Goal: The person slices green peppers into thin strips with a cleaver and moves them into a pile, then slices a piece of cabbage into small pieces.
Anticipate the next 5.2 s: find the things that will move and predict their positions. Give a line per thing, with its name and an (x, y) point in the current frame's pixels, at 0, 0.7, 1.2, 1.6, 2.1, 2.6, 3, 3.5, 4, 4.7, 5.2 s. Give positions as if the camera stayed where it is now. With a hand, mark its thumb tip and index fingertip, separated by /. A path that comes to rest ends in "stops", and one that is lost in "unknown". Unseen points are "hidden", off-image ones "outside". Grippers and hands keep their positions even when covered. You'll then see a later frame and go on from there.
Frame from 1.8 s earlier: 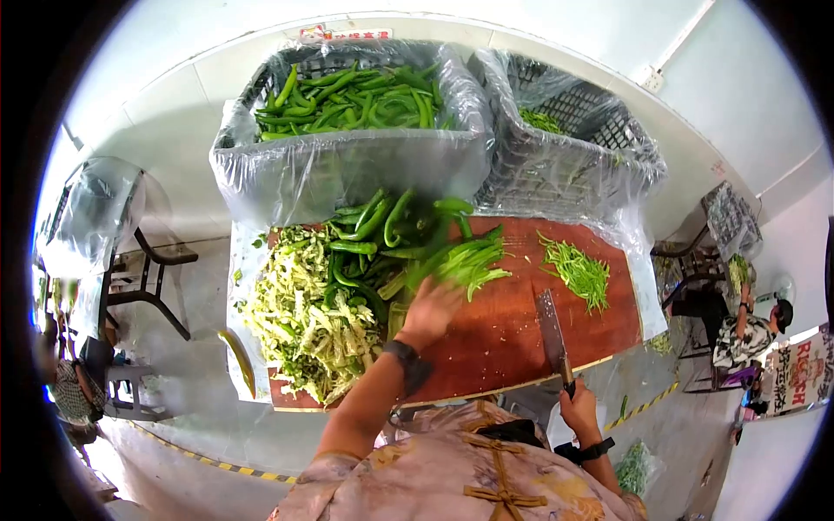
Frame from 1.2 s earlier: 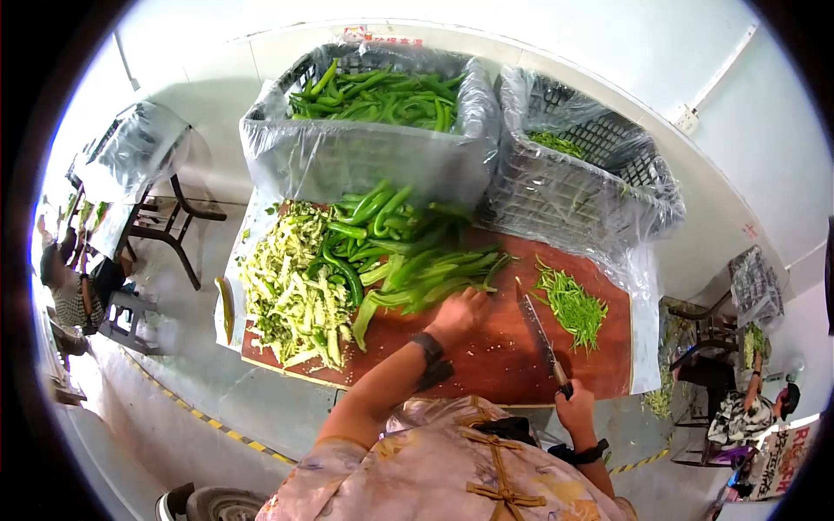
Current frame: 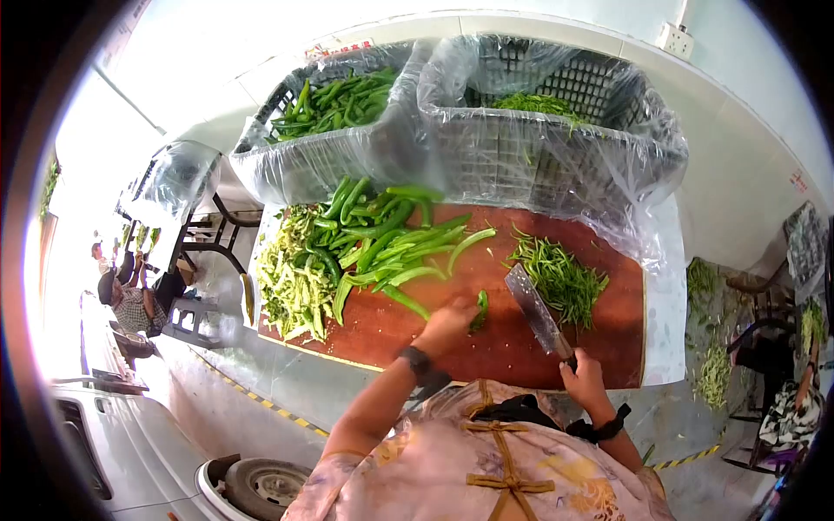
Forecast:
steel cleaver with dark handle: (538, 313) (517, 275) (515, 241) (514, 263) (513, 297) (505, 312) (519, 309) (526, 306) (533, 319) (525, 325) (525, 325)
curved green pepper piece: (481, 310) (508, 316) (505, 313) (508, 317) (513, 317) hidden hidden hidden (493, 313) stops
left hand: (467, 317)/(480, 304) (497, 305)/(495, 302) (491, 297)/(492, 291) (496, 323)/(504, 315) (501, 324)/(510, 314) (500, 321)/(511, 313) (502, 324)/(511, 317) (508, 318)/(513, 311) (486, 251)/(488, 244) (484, 218)/(489, 210) (426, 293)/(431, 289)
right hand: (561, 362)/(572, 357) (535, 319)/(545, 311) (531, 291)/(531, 296) (536, 314)/(547, 309) (541, 342)/(546, 327) (526, 343)/(535, 330) (542, 348)/(550, 345) (545, 340)/(556, 341) (547, 338)/(564, 341) (455, 336)/(463, 303) (573, 373)/(589, 355)

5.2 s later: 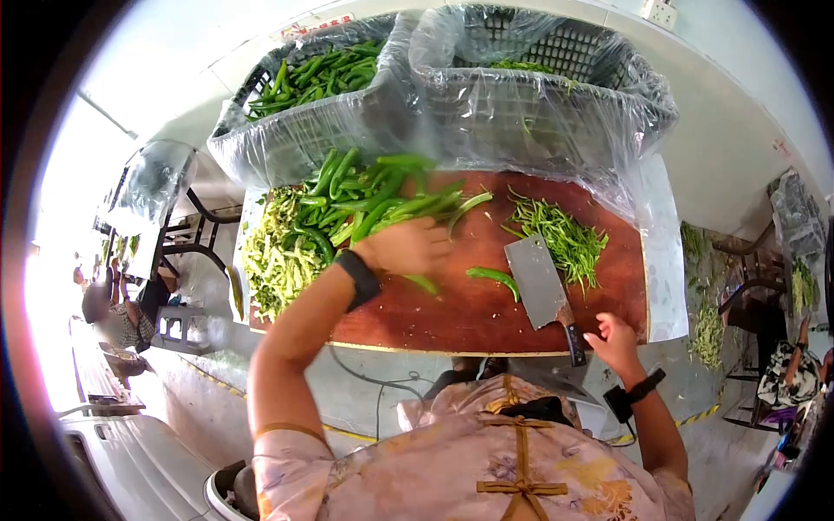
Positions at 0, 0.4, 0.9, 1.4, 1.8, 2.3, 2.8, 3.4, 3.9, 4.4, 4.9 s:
curved green pepper piece: (495, 276) (513, 287) (507, 291) (506, 287) (495, 278) stops
left hand: (432, 259)/(438, 254) (501, 294)/(508, 286) (504, 286)/(506, 281) (504, 272)/(506, 268) (516, 225)/(519, 217) (506, 215)/(508, 210) (511, 219)/(514, 214) (471, 110)/(477, 101) (472, 269)/(477, 260) (485, 185)/(491, 175) (345, 392)/(350, 383)
right hand: (584, 332)/(597, 314) (569, 341)/(584, 321) (563, 321)/(563, 316) (554, 306)/(564, 304) (475, 315)/(473, 308) (482, 288)/(490, 278) (452, 302)/(471, 285) (373, 300)/(372, 306) (529, 333)/(523, 328) (571, 338)/(569, 330) (601, 349)/(596, 343)

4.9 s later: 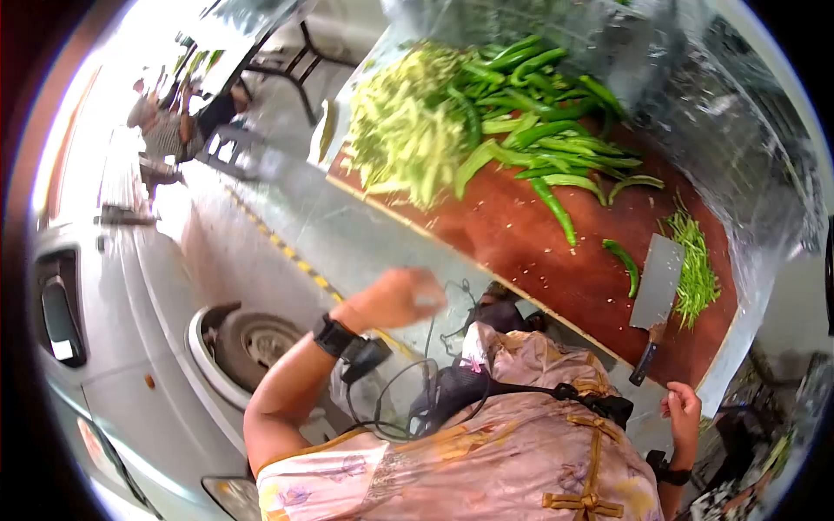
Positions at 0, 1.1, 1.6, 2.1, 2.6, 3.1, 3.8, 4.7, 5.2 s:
steel cleaver with dark handle: (657, 287) (657, 287) (657, 287) (651, 291) (667, 291) (645, 297) (655, 256) (642, 286) (656, 269)
curved green pepper piece: (625, 263) (625, 263) (625, 263) (631, 286) (638, 288) stops
left hand: (432, 307)/(444, 300) (413, 383)/(413, 378) (564, 173)/(574, 158) (633, 282)/(637, 280) (637, 282)/(647, 282) stops
right hand: (671, 391)/(668, 382) (659, 379)/(655, 369) (659, 354)/(666, 348) (641, 349)/(662, 337) (656, 345)/(664, 336) (638, 358)/(650, 351) (649, 315)/(656, 319) (638, 333)/(644, 340) (648, 317)/(653, 326)

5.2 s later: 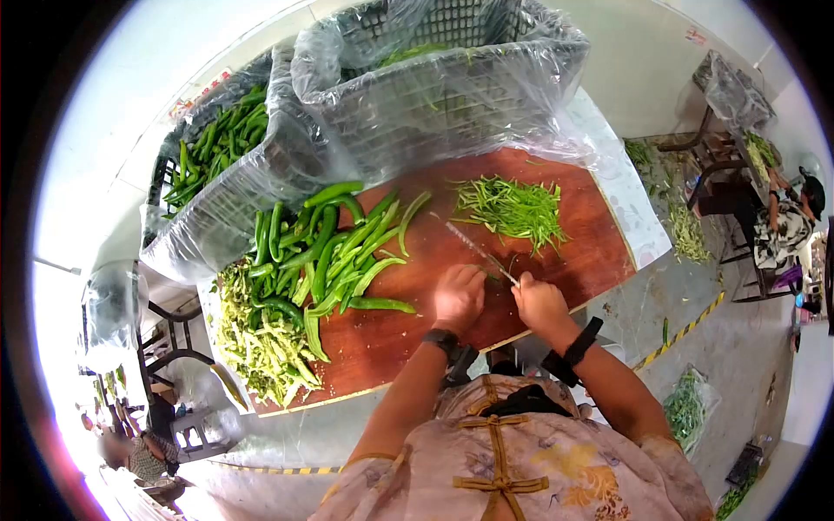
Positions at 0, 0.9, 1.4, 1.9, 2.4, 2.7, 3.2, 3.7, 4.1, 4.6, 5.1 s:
steel cleaver with dark handle: (481, 253) (477, 248) (479, 277) (472, 262) (472, 277) (463, 246) (473, 277) (465, 243) (473, 278) (462, 257) (483, 280)
right hand: (512, 287)/(525, 286) (505, 281)/(516, 278) (518, 302)/(524, 302) (509, 290)/(521, 288) (509, 302)/(521, 300) (500, 277)/(511, 276) (513, 301)/(524, 300) (502, 275)/(513, 269) (512, 299)/(523, 295) (495, 274)/(504, 269) (520, 302)/(531, 299)

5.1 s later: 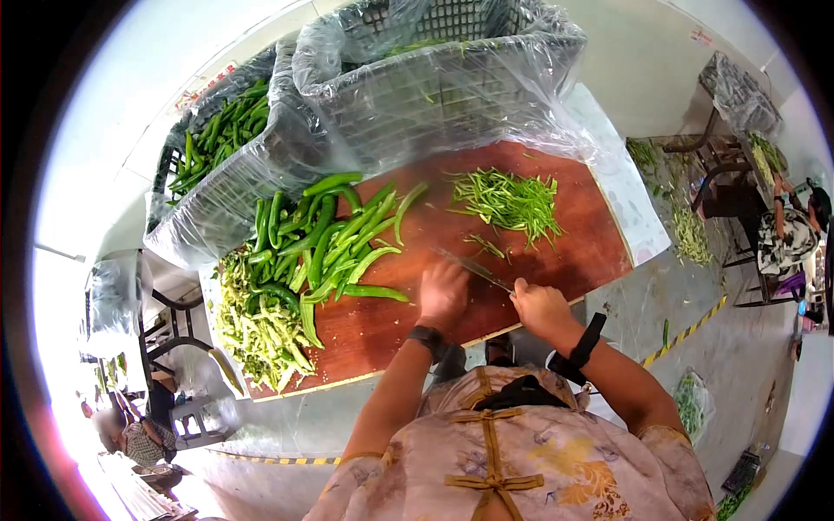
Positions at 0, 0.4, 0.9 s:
steel cleaver with dark handle: (477, 271) (470, 269) (467, 256)

